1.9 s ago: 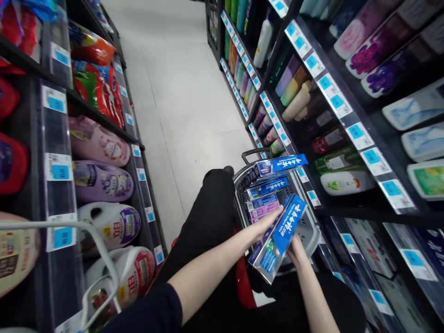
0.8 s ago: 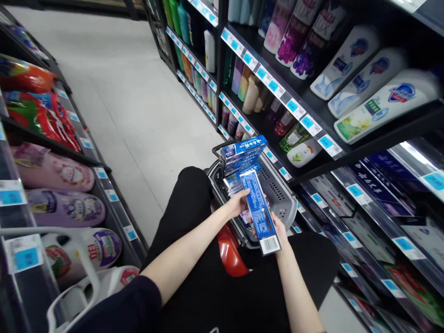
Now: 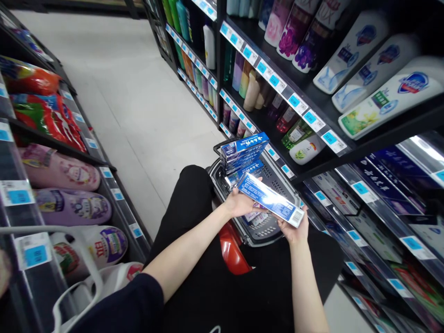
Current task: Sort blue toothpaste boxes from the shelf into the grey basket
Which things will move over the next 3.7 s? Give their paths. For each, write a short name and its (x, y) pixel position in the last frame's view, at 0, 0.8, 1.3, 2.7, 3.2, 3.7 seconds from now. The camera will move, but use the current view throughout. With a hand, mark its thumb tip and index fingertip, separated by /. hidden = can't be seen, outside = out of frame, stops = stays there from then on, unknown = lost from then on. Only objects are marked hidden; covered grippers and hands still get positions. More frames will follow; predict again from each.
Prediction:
blue toothpaste box: (271, 200) (270, 200) (270, 203) (238, 172) (240, 171) (240, 166)
left hand: (239, 189)/(263, 180) (241, 184)/(264, 181) (241, 191)/(264, 184) (240, 185)/(231, 186) (236, 181)/(232, 180) (241, 181)/(233, 178)
right hand: (302, 204)/(285, 199) (301, 205)/(285, 201) (305, 204)/(292, 202) (243, 170)/(247, 174) (247, 169)/(248, 174) unknown

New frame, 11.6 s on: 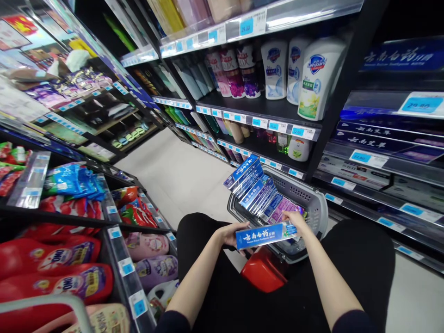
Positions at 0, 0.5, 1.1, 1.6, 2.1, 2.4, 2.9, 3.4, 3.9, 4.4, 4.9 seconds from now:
blue toothpaste box: (266, 235) (269, 226) (278, 212) (273, 207) (277, 209) (278, 215) (278, 213) (275, 221) (278, 217) (278, 213) (282, 215)
left hand: (250, 222)/(253, 234) (256, 239)/(258, 226) (256, 225)/(255, 213) (248, 216)/(246, 204) (244, 206)/(252, 205) (248, 209)/(257, 211) (249, 218)/(255, 207) (255, 233)/(260, 222) (263, 234)/(262, 219) (266, 233)/(265, 215) (218, 186)/(221, 186)

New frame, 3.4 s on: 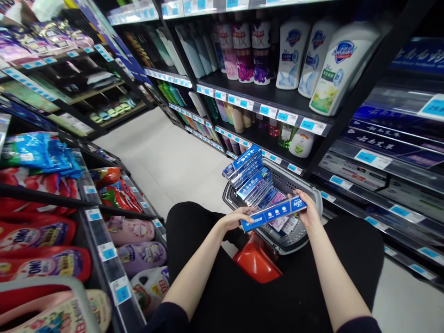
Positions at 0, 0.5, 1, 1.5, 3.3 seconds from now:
blue toothpaste box: (273, 214) (275, 210) (276, 206) (276, 208) (272, 187)
left hand: (254, 223)/(259, 213) (260, 225)/(261, 211) (264, 225)/(264, 207) (217, 174)/(220, 174) (243, 169)/(247, 171)
right hand: (298, 194)/(297, 191) (289, 197)/(291, 198) (277, 203)/(281, 201) (277, 203)/(283, 202) (269, 200)/(271, 199)

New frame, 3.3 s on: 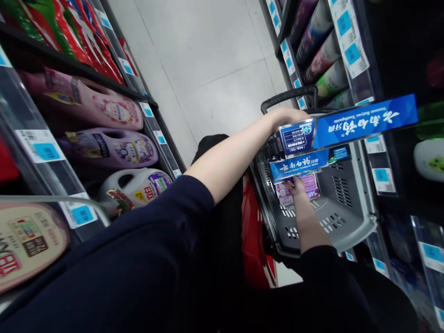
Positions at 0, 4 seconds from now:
right hand: (292, 174)/(296, 174) (317, 176)/(305, 169)

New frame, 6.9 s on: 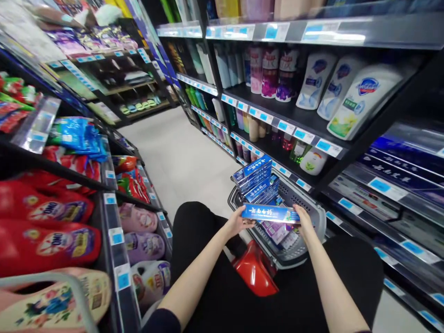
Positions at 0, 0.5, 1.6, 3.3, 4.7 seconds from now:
blue toothpaste box: (271, 215) (273, 214) (274, 215) (277, 221) (277, 207)
left hand: (246, 205)/(252, 212) (248, 204)/(255, 211) (248, 203)/(255, 211) (258, 220)/(257, 221) (259, 192)/(257, 186)
right hand: (293, 205)/(294, 206) (298, 204)/(296, 207) (298, 205)/(295, 208) (300, 206)/(302, 219) (289, 207)/(289, 209)

